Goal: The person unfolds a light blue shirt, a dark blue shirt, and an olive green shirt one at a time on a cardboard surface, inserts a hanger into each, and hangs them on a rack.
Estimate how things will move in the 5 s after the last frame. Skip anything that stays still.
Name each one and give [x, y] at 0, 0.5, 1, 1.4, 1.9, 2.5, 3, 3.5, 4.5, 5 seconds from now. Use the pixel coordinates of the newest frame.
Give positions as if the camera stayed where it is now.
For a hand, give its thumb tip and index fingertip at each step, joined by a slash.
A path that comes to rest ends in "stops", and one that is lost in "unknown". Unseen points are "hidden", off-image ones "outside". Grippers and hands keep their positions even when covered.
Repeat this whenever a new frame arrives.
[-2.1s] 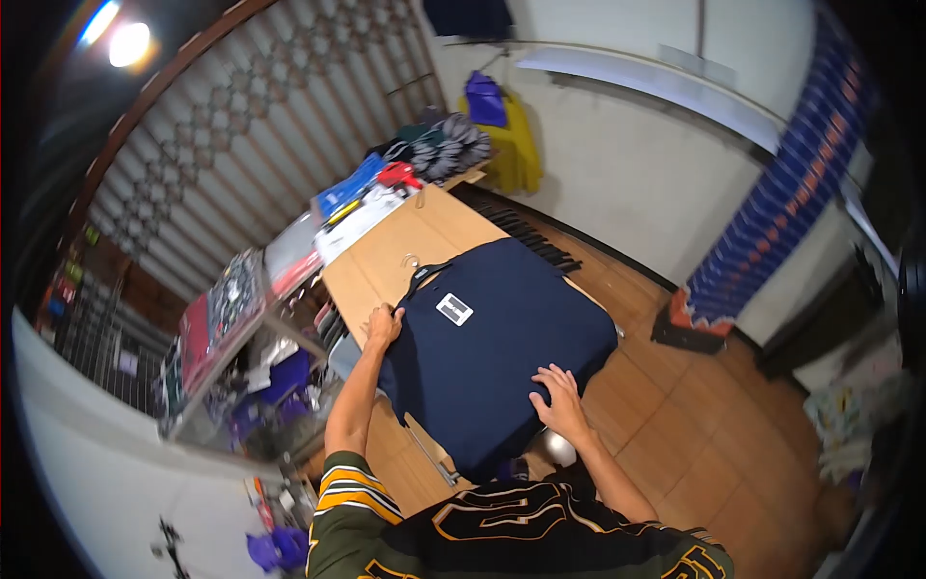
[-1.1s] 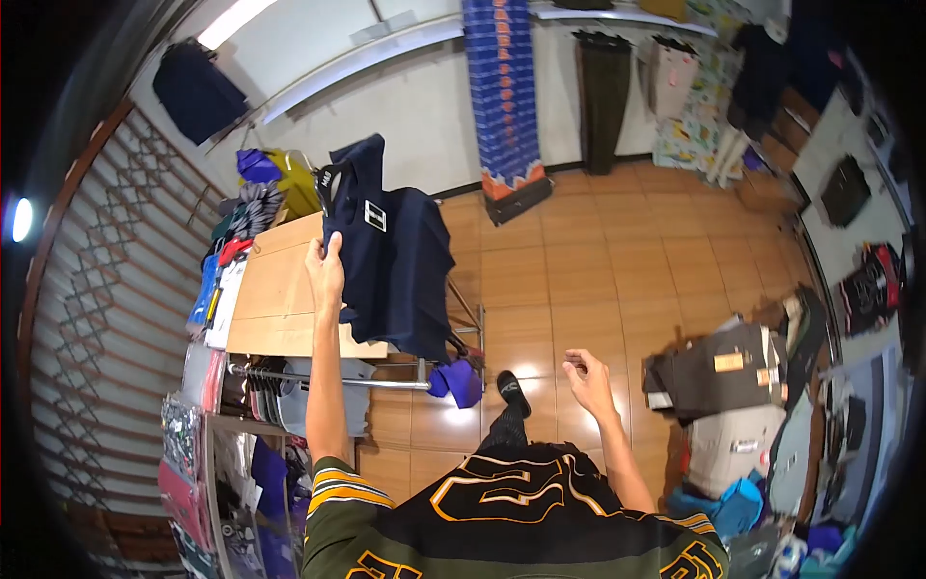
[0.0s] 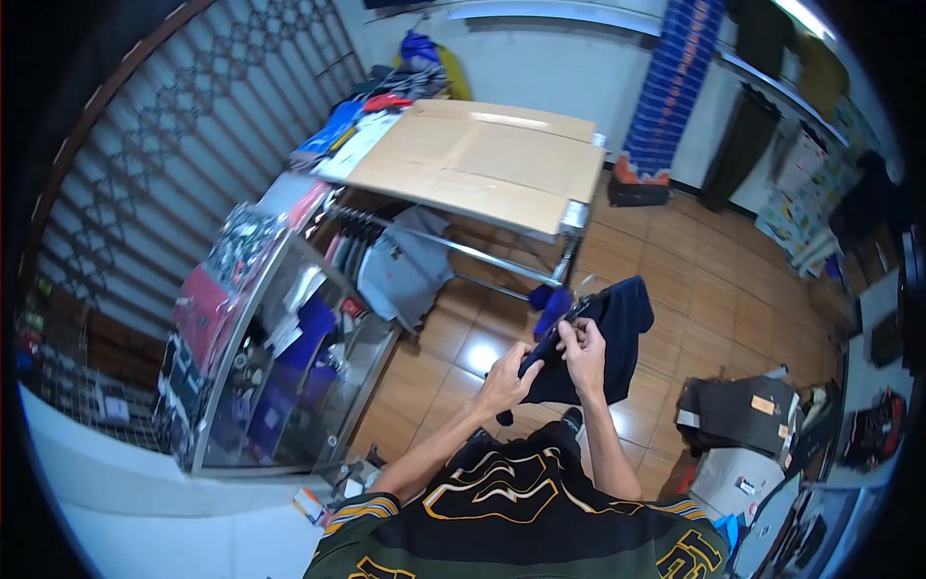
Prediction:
dark blue shirt: [608, 340] [450, 373] [420, 331] [414, 310] [405, 293] [407, 282] stops
black hanger: [577, 305] [445, 325] [415, 286] [411, 262] [399, 253] [392, 246] hidden hidden hidden hidden
left hand: [540, 365]/[533, 354] [394, 390]/[389, 382] [360, 380]/[356, 373] [357, 320]/[356, 316] [345, 307]/[344, 307] [350, 321]/[349, 322] [356, 405]/[360, 412] [383, 375]/[382, 380] [521, 409]/[511, 407] [668, 432]/[660, 430]
right hand: [561, 326]/[565, 323] [425, 344]/[436, 339] [398, 296]/[401, 299] [397, 275]/[398, 277] [392, 249]/[397, 249] [387, 260]/[396, 257] [469, 355]/[468, 357] [482, 443]/[481, 448] [601, 497]/[597, 494] [613, 520]/[603, 518]

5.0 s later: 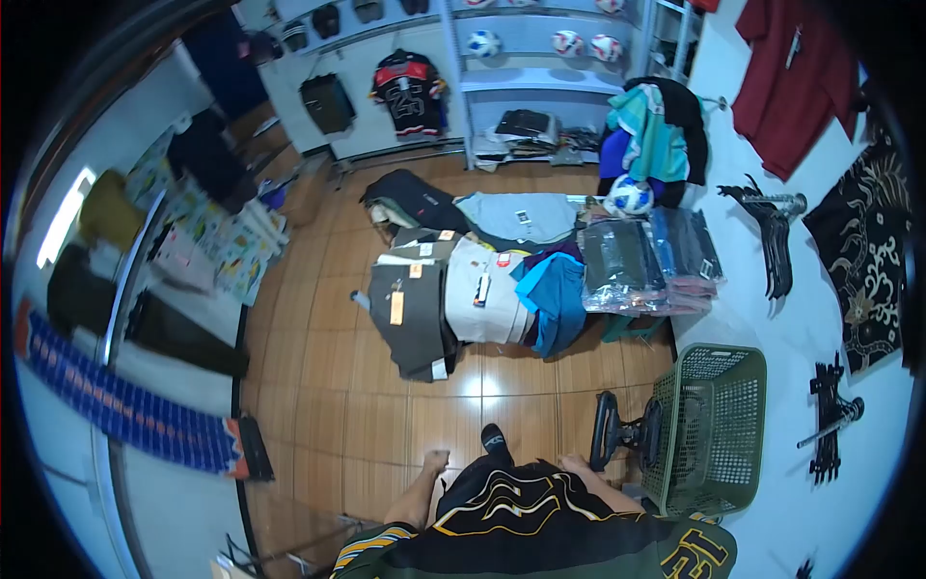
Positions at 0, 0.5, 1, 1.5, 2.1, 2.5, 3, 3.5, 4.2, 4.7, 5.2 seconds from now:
olive green shirt: [619, 261] [619, 261] [615, 252] [614, 245] [562, 244] [432, 313] [325, 449] [223, 515] outside outside outside
clear plastic bag: [619, 265] [619, 265] [615, 256] [615, 249] [563, 252] [439, 320] [341, 445] [241, 513] outside outside outside
left hand: [448, 448]/[449, 456] [507, 355]/[504, 359] [493, 327]/[488, 336] [520, 292]/[514, 301] [497, 308]/[503, 321] [419, 350]/[429, 353] [336, 476]/[322, 478] [246, 534]/[237, 546] outside outside outside
right hand: [555, 457]/[557, 466] [573, 344]/[579, 344] [635, 277]/[644, 277] [634, 266]/[640, 267] [568, 231]/[567, 231] [445, 288]/[440, 285] [325, 416]/[317, 417] [223, 483]/[219, 488] [226, 572]/[223, 576] outside outside

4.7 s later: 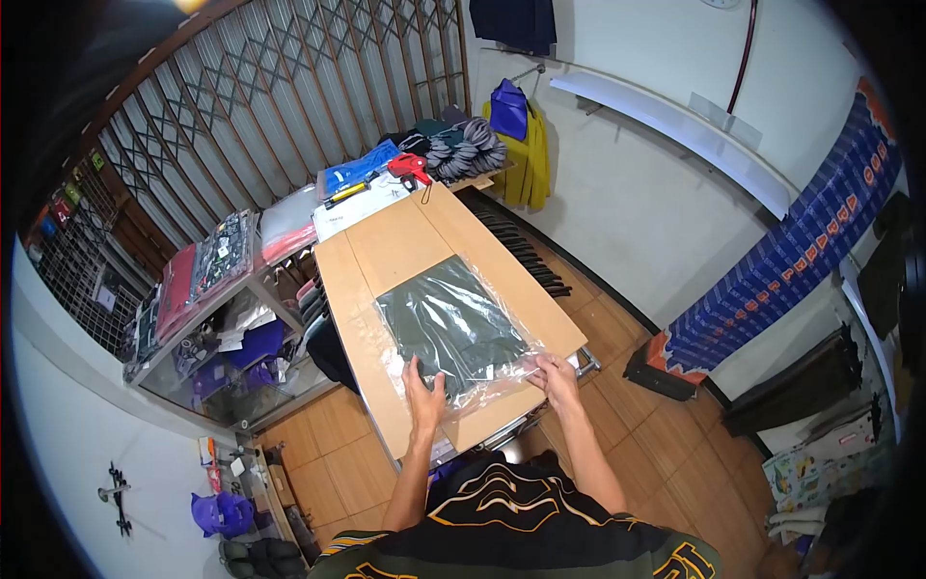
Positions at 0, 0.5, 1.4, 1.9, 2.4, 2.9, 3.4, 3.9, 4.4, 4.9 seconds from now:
left hand: [441, 375]/[413, 357] [516, 372]/[510, 350] [522, 360]/[517, 343] [519, 360]/[510, 342] [485, 355]/[478, 346] [481, 399]/[478, 383] [429, 341]/[415, 326] [439, 337]/[427, 321] [412, 314]/[393, 299] [410, 310]/[394, 301]
right hand: [538, 358]/[533, 353] [534, 361]/[530, 364] [529, 366]/[525, 368] [526, 365]/[533, 363] [517, 376]/[535, 366] [496, 393]/[523, 372] [501, 398]/[520, 379] [500, 395]/[498, 387] [483, 382]/[477, 368] [476, 384]/[477, 370]

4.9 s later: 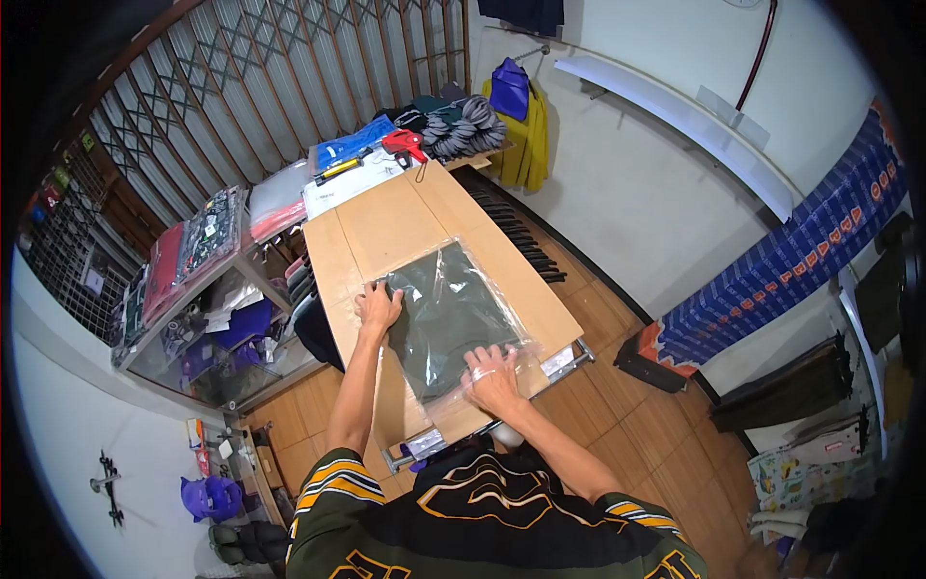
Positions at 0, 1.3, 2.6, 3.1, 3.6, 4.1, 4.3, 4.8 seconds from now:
olive green shirt: [446, 318] [449, 334] [473, 333] stops
clear plastic bag: [444, 320] [415, 269] [263, 455] [250, 418] [258, 311] [281, 226] [283, 194] [285, 189]
left hand: [401, 294]/[384, 284] [341, 185]/[326, 176] [158, 465]/[148, 449] [164, 401]/[157, 398] [180, 289]/[185, 282] [215, 194]/[220, 190] [228, 165]/[233, 163] [251, 165]/[253, 166]
right hand: [467, 375]/[469, 360] [459, 388]/[472, 351] [274, 444]/[274, 438] [262, 365]/[262, 362] [268, 248]/[271, 248] [280, 160]/[286, 162] [280, 128]/[283, 131] [266, 182]/[275, 163]

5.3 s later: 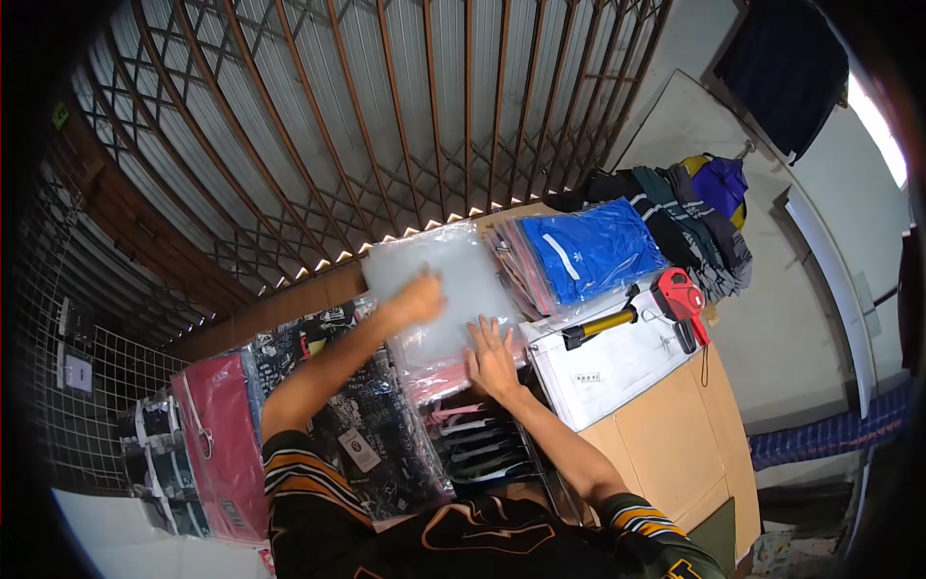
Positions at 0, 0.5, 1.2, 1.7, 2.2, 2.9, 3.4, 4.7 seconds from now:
olive green shirt: [715, 533] [715, 533] [715, 533] [715, 533] [715, 533] [689, 550] [688, 542] [666, 532]
left hand: [443, 305]/[437, 278] [479, 423]/[476, 382] outside/[537, 577] outside outside outside outside [680, 549]/[674, 542]
right hand: [465, 353]/[472, 324] [498, 381]/[507, 356] outside/[583, 575] outside outside [709, 571]/[708, 562] [727, 544]/[731, 532] [728, 512]/[733, 505]

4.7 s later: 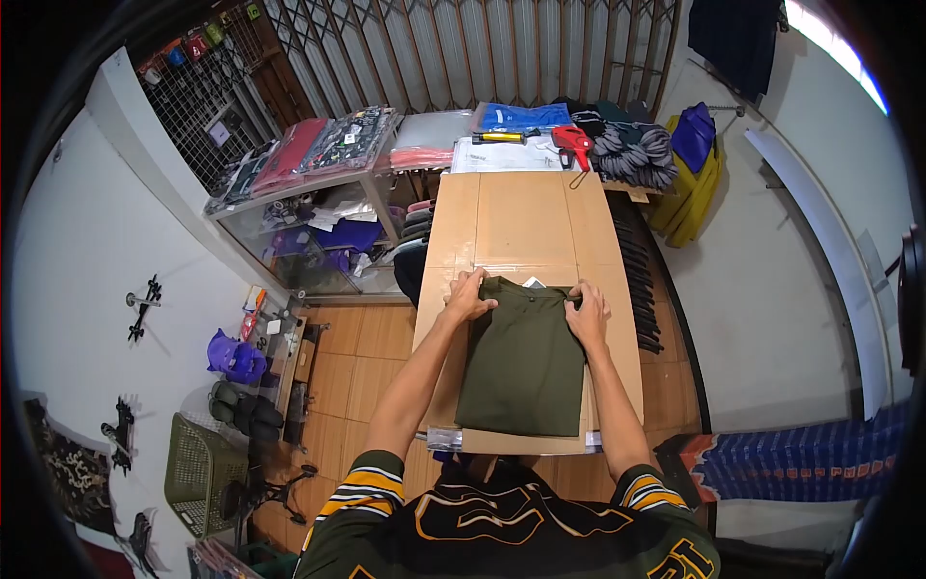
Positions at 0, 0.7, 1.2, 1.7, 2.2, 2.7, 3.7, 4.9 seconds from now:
olive green shirt: [524, 358] [521, 374] [481, 532] outside outside outside [357, 572] [556, 530]
left hand: [495, 304]/[485, 279] [421, 371]/[414, 382] outside outside outside outside outside [382, 575]/[373, 567]
right hand: [570, 303]/[575, 293] [607, 377]/[614, 368] outside outside outside [392, 578]/[354, 547] outside [739, 524]/[737, 519]

